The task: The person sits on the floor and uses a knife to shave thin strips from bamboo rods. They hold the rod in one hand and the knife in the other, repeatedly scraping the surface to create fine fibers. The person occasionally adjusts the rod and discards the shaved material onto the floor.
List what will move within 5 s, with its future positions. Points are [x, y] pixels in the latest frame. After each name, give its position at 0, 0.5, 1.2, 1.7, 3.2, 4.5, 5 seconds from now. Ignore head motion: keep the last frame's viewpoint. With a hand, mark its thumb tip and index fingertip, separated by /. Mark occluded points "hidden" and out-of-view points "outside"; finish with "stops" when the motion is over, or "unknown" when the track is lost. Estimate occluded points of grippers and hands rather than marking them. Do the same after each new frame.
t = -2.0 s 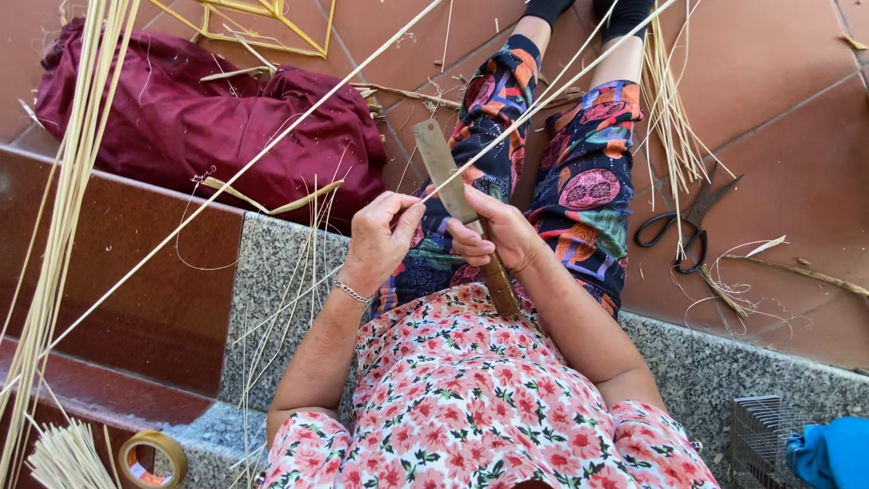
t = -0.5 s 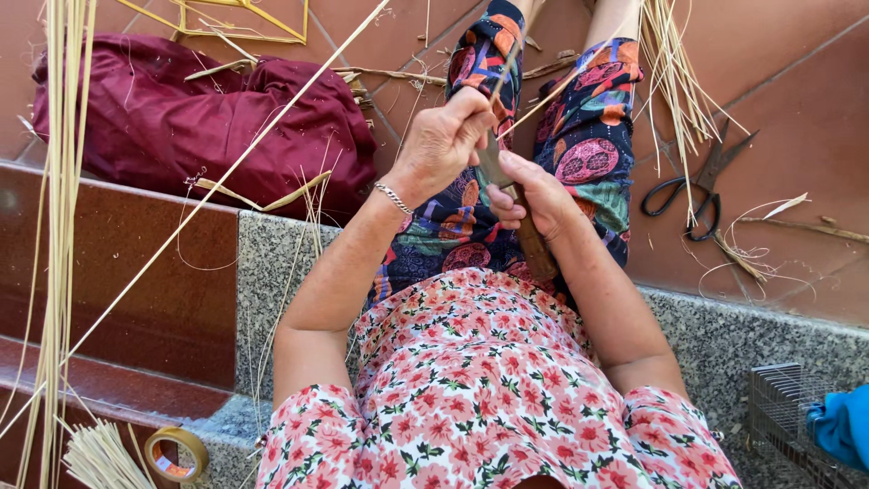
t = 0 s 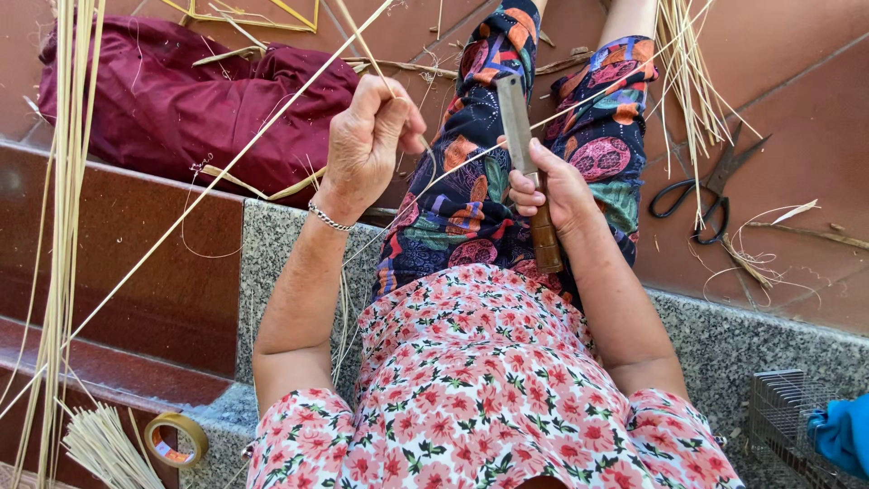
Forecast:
cleaver knife with wooden handle: [530, 177] [515, 174] [487, 220] [503, 185] [494, 184] [418, 270] [390, 260]
long bamboo strip: [373, 65] [486, 35] [545, 59] [447, 59] [360, 59] [463, 58] [427, 23]
thin bamboo sliver: [557, 115] [560, 107] [567, 92] [572, 114] [566, 126] hidden hidden
left hand: [407, 100]/[409, 107] [492, 78]/[485, 72] [526, 128]/[525, 95] [487, 133]/[485, 136] [412, 76]/[415, 90] [438, 74]/[444, 82] outside
right hand: [533, 138]/[499, 139] [529, 144]/[486, 145] [475, 173]/[459, 195] [505, 156]/[489, 170] [494, 153]/[478, 164] [377, 237]/[379, 255] [378, 252]/[376, 262]

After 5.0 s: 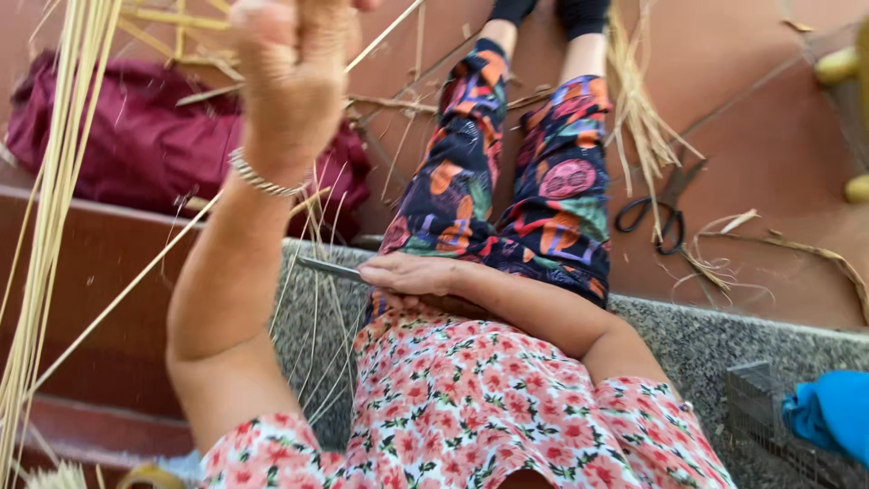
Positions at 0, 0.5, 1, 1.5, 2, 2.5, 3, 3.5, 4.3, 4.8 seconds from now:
cleaver knife with wooden handle: [373, 278] [513, 225] [539, 243] [479, 228] [489, 178] [540, 92] [525, 94] [504, 118] [567, 82] [502, 119]
long bamboo strip: [407, 60] [383, 42] [428, 20] [541, 39] [510, 59] [522, 20] [526, 25] [541, 3] [474, 73] [427, 115]
left hand: outside/[362, 25] [364, 179]/[371, 182] [369, 177]/[365, 161] [395, 218]/[401, 204] [359, 226]/[360, 208] [314, 221]/[319, 206] [305, 218]/[311, 189] [412, 139]/[417, 131] [289, 217]/[297, 208] [350, 195]/[357, 177]
right hand: [362, 270]/[359, 281] [510, 206]/[498, 209] [532, 215]/[525, 200] [466, 207]/[437, 148] [465, 143]/[454, 129] [529, 42]/[521, 34] [518, 50]/[510, 43] [484, 86]/[479, 75] [569, 33]/[563, 25] [492, 81]/[486, 72]

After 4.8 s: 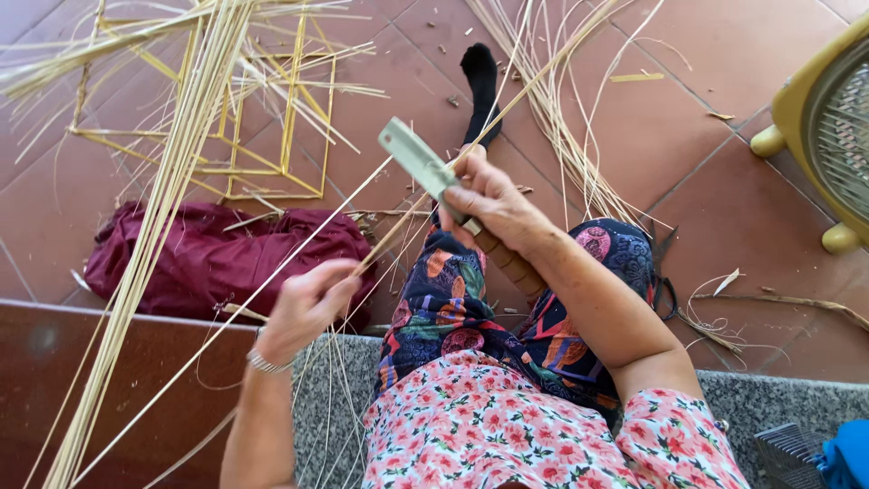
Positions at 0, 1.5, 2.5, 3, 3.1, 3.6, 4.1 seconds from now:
cleaver knife with wooden handle: [462, 213] [550, 163] [477, 195] [543, 132] [552, 124] [462, 208] [481, 178]
long bamboo strip: [407, 217] [391, 219] [360, 207] [400, 199] [409, 196] [449, 121] [428, 127]
left hand: [352, 287]/[358, 272] [279, 305]/[286, 295] [368, 206]/[369, 200] [317, 250]/[337, 255] [325, 267]/[336, 268] [362, 237]/[365, 232] [371, 229]/[374, 223]
right hand: [449, 188]/[445, 182] [550, 133]/[550, 123] [465, 169]/[450, 146] [542, 92]/[528, 73] [555, 78]/[545, 61] [446, 180]/[432, 149] [466, 154]/[462, 114]

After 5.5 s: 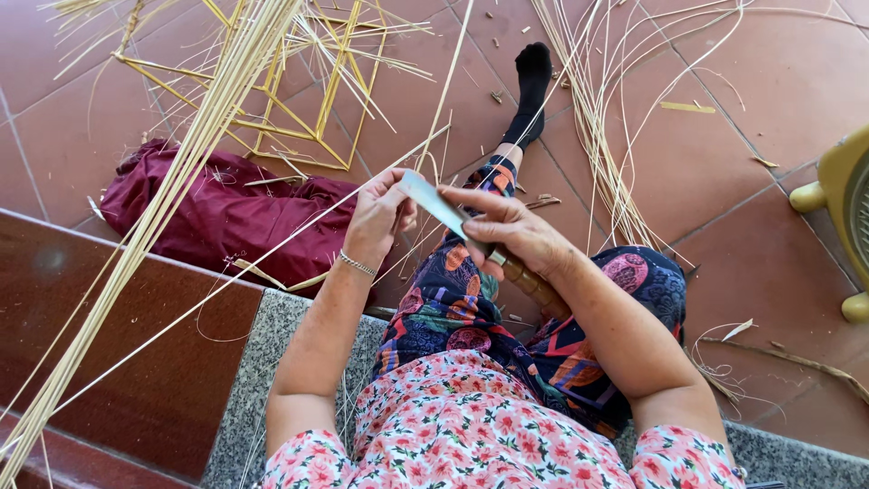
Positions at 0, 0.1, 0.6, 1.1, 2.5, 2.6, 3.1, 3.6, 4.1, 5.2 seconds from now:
cleaver knife with wooden handle: [485, 247] [478, 260] [477, 279] [545, 218] [540, 190] [533, 197] [509, 198] [528, 177] [459, 219] [504, 293]
long bamboo strip: [448, 84] [438, 81] [451, 77] [340, 38] [96, 268] [74, 289] [361, 188] [387, 215] [347, 257] [302, 291]
left hand: [409, 181]/[418, 183] [409, 169]/[416, 171] [415, 146]/[422, 152] [343, 63]/[347, 68] [202, 68]/[212, 62] [266, 111]/[275, 114] [290, 226]/[296, 220] [198, 270]/[200, 262] [364, 216]/[367, 196] [465, 262]/[465, 259]
right hand: [467, 224]/[441, 189] [458, 241]/[429, 210] [455, 264]/[424, 237] [536, 188]/[530, 150] [532, 168]/[541, 141] [522, 172]/[528, 148] [499, 170]/[492, 152] [531, 139]/[515, 133] [447, 202]/[443, 186] [520, 261]/[478, 249]

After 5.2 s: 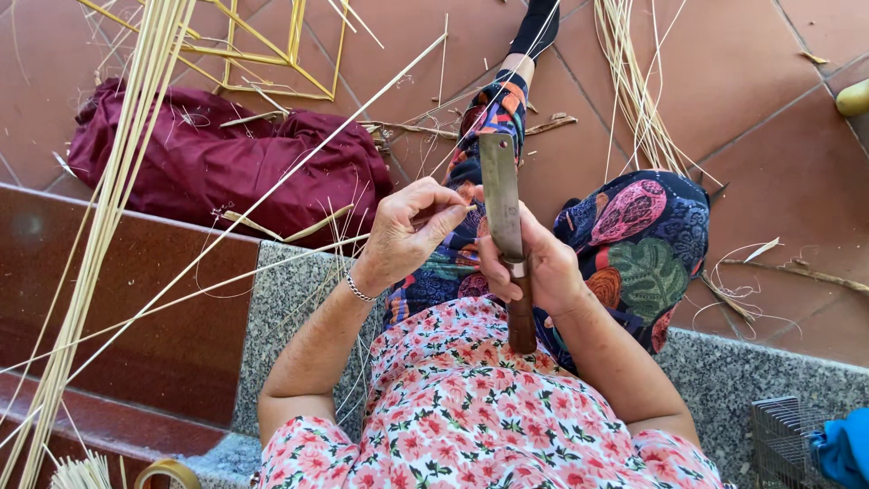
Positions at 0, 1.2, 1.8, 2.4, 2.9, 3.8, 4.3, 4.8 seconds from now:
cleaver knife with wooden handle: [509, 247] [506, 265] [505, 266] [507, 257] [504, 261] [517, 249] [495, 259] [500, 282]
long bamboo strip: [278, 265] [275, 259] [274, 260] [274, 267] [280, 273] [291, 267] [296, 267] [300, 268]
left hand: [464, 212]/[463, 209] [464, 230]/[459, 227] [464, 231]/[460, 231] [454, 234]/[447, 231] [455, 233]/[446, 234] [439, 233]/[435, 236] [452, 239]/[448, 238] [430, 267]/[429, 262]
right hand: [527, 210]/[478, 196] [523, 242]/[471, 225] [521, 246]/[472, 229] [524, 236]/[480, 222] [522, 235]/[463, 224] [537, 217]/[472, 210] [509, 231]/[461, 232] [520, 267]/[471, 271]

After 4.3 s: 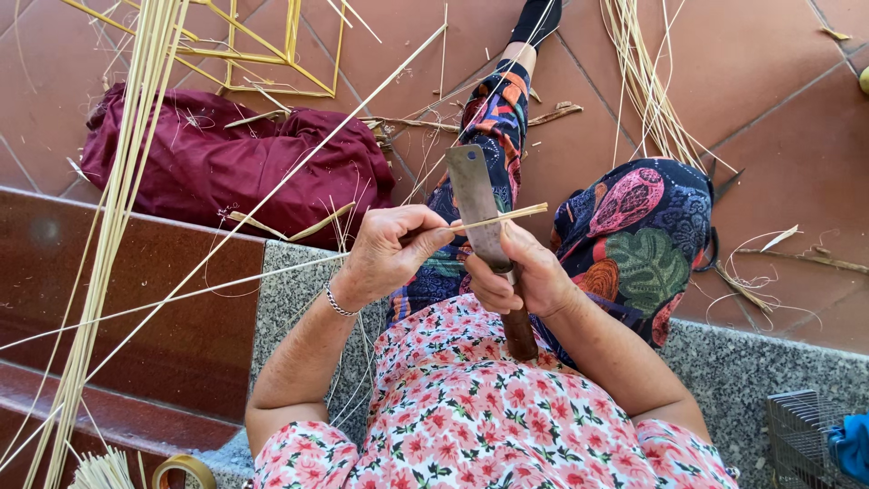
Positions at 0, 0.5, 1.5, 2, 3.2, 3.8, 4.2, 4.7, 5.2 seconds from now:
cleaver knife with wooden handle: [493, 255] [497, 279] [532, 337] [548, 235] [519, 234] [714, 219] [717, 204] [660, 127] [646, 115]
long bamboo strip: [292, 268] [294, 270] [253, 298] [304, 276] [462, 215] [614, 193] [563, 173] [509, 154] [471, 152]
left hand: [449, 236]/[446, 235] [426, 265]/[425, 261] [391, 366]/[383, 343] [390, 302]/[384, 287] [456, 218]/[445, 211] [601, 201]/[600, 195] [553, 177]/[548, 174] [504, 160]/[504, 155] [468, 156]/[470, 156]
right hand: [507, 227]/[458, 229] [517, 264]/[468, 268] [560, 339]/[494, 352] [581, 214]/[516, 219] [542, 216]/[489, 206] [774, 201]/[668, 186] [777, 152]/[680, 154] [694, 80]/[634, 88] [675, 70]/[623, 81]

